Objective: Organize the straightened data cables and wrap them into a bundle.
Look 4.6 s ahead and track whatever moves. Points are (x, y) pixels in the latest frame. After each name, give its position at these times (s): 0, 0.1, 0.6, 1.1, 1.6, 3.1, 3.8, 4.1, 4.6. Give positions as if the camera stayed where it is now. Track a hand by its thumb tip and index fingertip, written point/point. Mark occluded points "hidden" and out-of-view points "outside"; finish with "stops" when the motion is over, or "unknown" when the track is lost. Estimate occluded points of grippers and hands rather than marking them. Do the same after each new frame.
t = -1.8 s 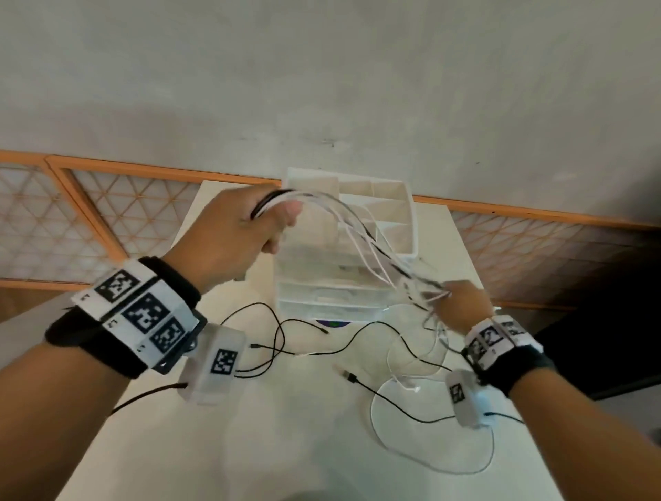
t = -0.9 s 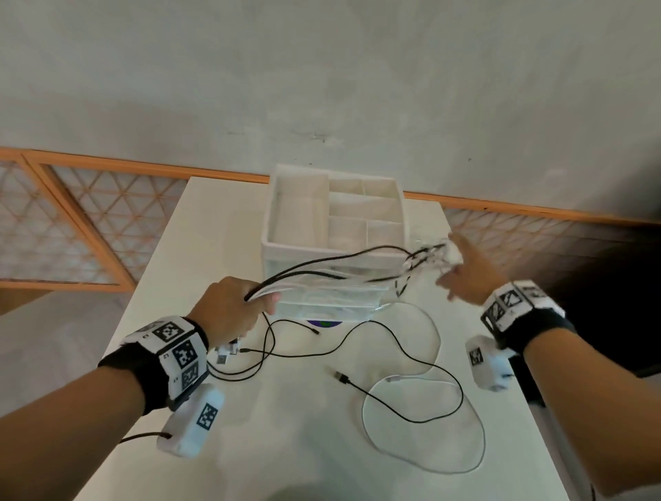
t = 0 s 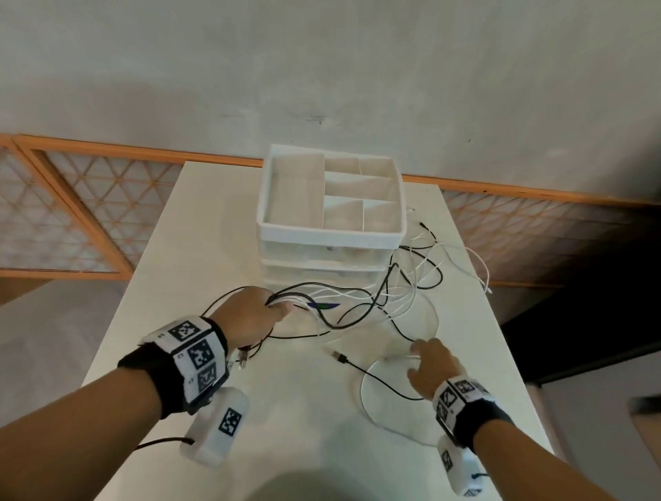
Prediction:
bunch of black and white data cables: (346, 302) (347, 298) (338, 280) (326, 278) (322, 275) (327, 284) (326, 299) (336, 293) (338, 289)
single white data cable: (377, 387) (378, 375) (348, 358) (325, 355) (316, 196) hidden hidden hidden hidden
single black USB cable: (346, 318) (346, 318) (346, 318) (346, 318) (346, 318) (346, 318) (346, 318) (343, 331) (338, 341)
left hand: (290, 301)/(273, 319) (289, 297)/(276, 315) (292, 273)/(296, 282) (305, 261)/(291, 285) (238, 238)/(238, 262) (307, 264)/(289, 286) (261, 280)/(233, 306) (274, 268)/(263, 287) (281, 274)/(278, 283)
right hand: (411, 365)/(408, 350) (418, 366)/(411, 357) (355, 324)/(356, 319) (360, 301)/(362, 302) (419, 195)/(431, 219) (353, 280)/(363, 209) (410, 333)/(418, 313) (401, 346)/(401, 346) (391, 344)/(403, 348)

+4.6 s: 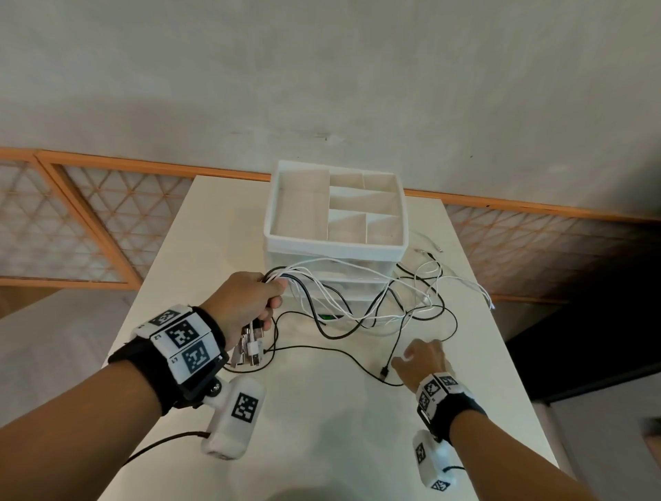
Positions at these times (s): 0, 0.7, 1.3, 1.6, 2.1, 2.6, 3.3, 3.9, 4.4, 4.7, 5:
bunch of black and white data cables: (341, 300) (345, 290) (318, 255) (327, 260) (346, 246) (334, 334) (320, 331) (296, 326) (302, 316) (311, 315) (306, 312)
single black USB cable: (341, 351) (314, 379) (307, 395) (303, 394) (285, 326) (250, 367) (248, 371) (242, 303) (261, 372) (274, 342) (325, 281)
left hand: (286, 284)/(283, 293) (313, 281)/(318, 291) (316, 261)/(301, 269) (351, 276)/(340, 280) (263, 249)/(238, 268) (256, 289)/(233, 320) (253, 295)/(222, 322) (248, 349)/(229, 371) (240, 320)/(227, 333) (252, 325)/(257, 330) (240, 313)/(238, 324)
right hand: (394, 356)/(406, 361) (301, 344)/(304, 356) (332, 284)/(354, 274) (331, 271)/(336, 263) (456, 240)/(445, 237) (419, 309)/(419, 276) (402, 317)/(401, 282) (334, 315)/(331, 294) (267, 383)/(266, 376) (263, 371)/(265, 368) (401, 251)/(390, 249)

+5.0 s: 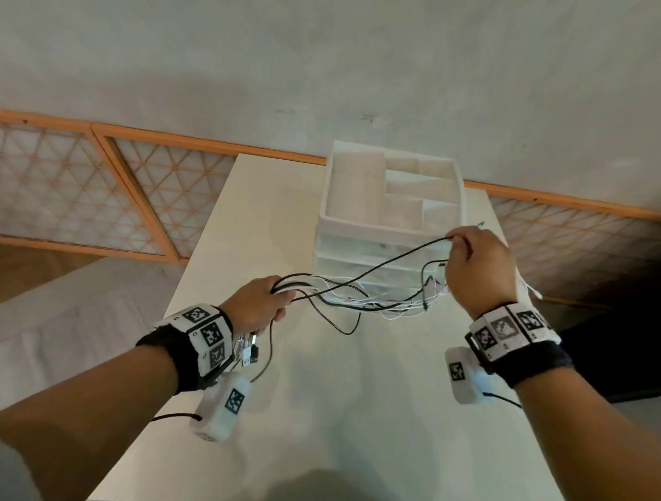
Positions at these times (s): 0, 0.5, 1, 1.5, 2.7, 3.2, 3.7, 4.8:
bunch of black and white data cables: (356, 295) (370, 288) (374, 292) (383, 284) (360, 301) (355, 282) (361, 283) (357, 289)
left hand: (292, 291)/(290, 302) (331, 273)/(331, 290) (343, 284)/(337, 303) (389, 252)/(366, 280) (357, 308)/(352, 309) (343, 225)/(369, 272) (358, 249)/(365, 285) (352, 250)/(352, 275)
right hand: (461, 241)/(447, 238) (425, 280)/(418, 254) (409, 254)/(410, 253) (379, 316)/(410, 324) (342, 328)/(335, 281) (384, 279)/(368, 252) (347, 295)/(350, 254) (363, 288)/(376, 266)

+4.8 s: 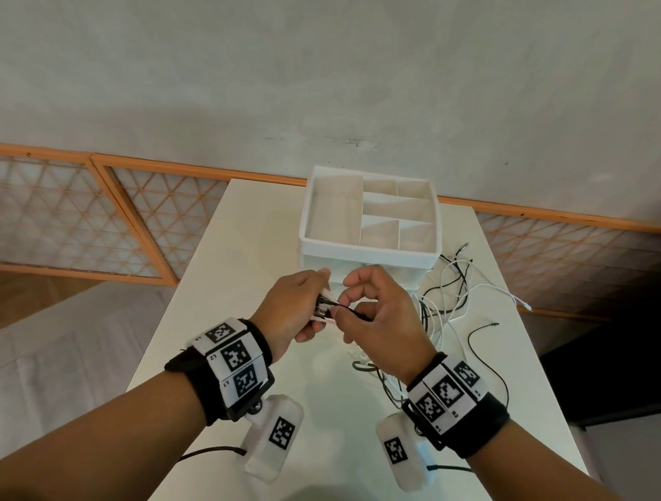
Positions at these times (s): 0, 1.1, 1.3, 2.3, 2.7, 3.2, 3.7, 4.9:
bunch of black and white data cables: (330, 309) (363, 311) (365, 307) (384, 240) (417, 276) (411, 293) (363, 265) (377, 291)
left hand: (326, 271)/(327, 295) (377, 277)/(359, 320) (371, 264)/(329, 303) (308, 158)/(290, 196) (337, 240)/(315, 275) (320, 241)/(297, 275) (288, 177)/(269, 225) (384, 247)/(370, 269)
right hand: (335, 308)/(347, 285) (346, 314)/(345, 320) (362, 341)/(387, 328) (488, 295)/(489, 311) (558, 214)/(537, 227) (519, 198)/(511, 211) (470, 359)/(464, 332) (378, 272)/(378, 263)

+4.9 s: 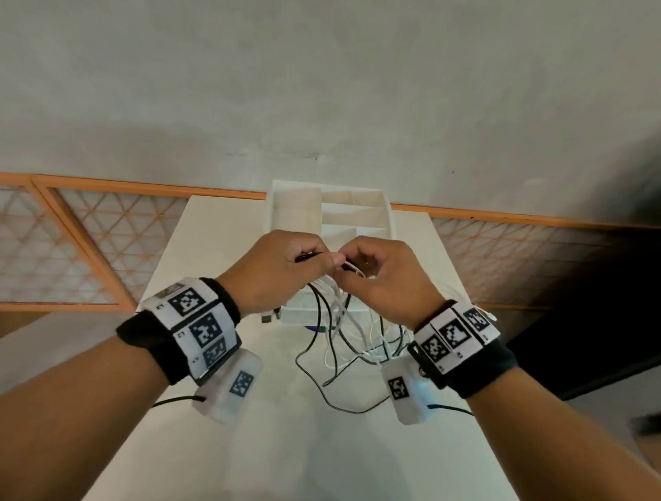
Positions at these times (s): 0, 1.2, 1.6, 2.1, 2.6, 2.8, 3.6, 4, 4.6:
bunch of black and white data cables: (336, 294) (351, 283) (354, 296) (344, 281) (335, 270) (345, 256) (335, 259) (340, 268) (347, 250)
left hand: (339, 252)/(328, 274) (280, 249)/(261, 279) (283, 244)/(273, 271) (256, 230)/(231, 266) (333, 217)/(320, 256) (338, 224)/(317, 261) (271, 257)/(282, 297) (366, 215)/(371, 273) (317, 216)/(305, 252)
right hand: (336, 276)/(335, 269) (483, 196)/(475, 213) (470, 220)/(456, 227) (472, 243)/(478, 229) (330, 283)/(350, 217) (346, 260)/(357, 275) (388, 230)/(383, 236) (358, 244)/(354, 226) (370, 258)/(381, 243)

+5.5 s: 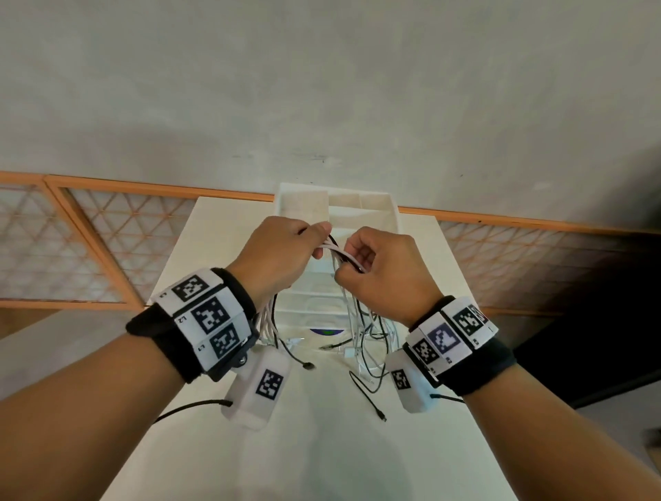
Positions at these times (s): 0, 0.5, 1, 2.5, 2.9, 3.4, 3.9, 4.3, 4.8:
bunch of black and white data cables: (341, 255) (339, 241) (340, 248) (330, 250) (334, 223) (340, 247) (351, 258) (356, 258) (364, 274)
left hand: (328, 218)/(318, 256) (283, 190)/(279, 225) (278, 175)/(277, 213) (301, 182)/(302, 222) (276, 156)/(285, 197) (306, 188)/(313, 227) (352, 218)/(331, 270) (312, 215)/(308, 265) (308, 244)/(304, 284)
right hand: (341, 265)/(348, 263) (442, 262)/(430, 268) (445, 304)/(447, 317) (340, 316)/(343, 320) (431, 252)/(432, 265) (461, 303)/(466, 290) (339, 271)/(362, 290) (430, 277)/(433, 294) (440, 276)/(440, 260)

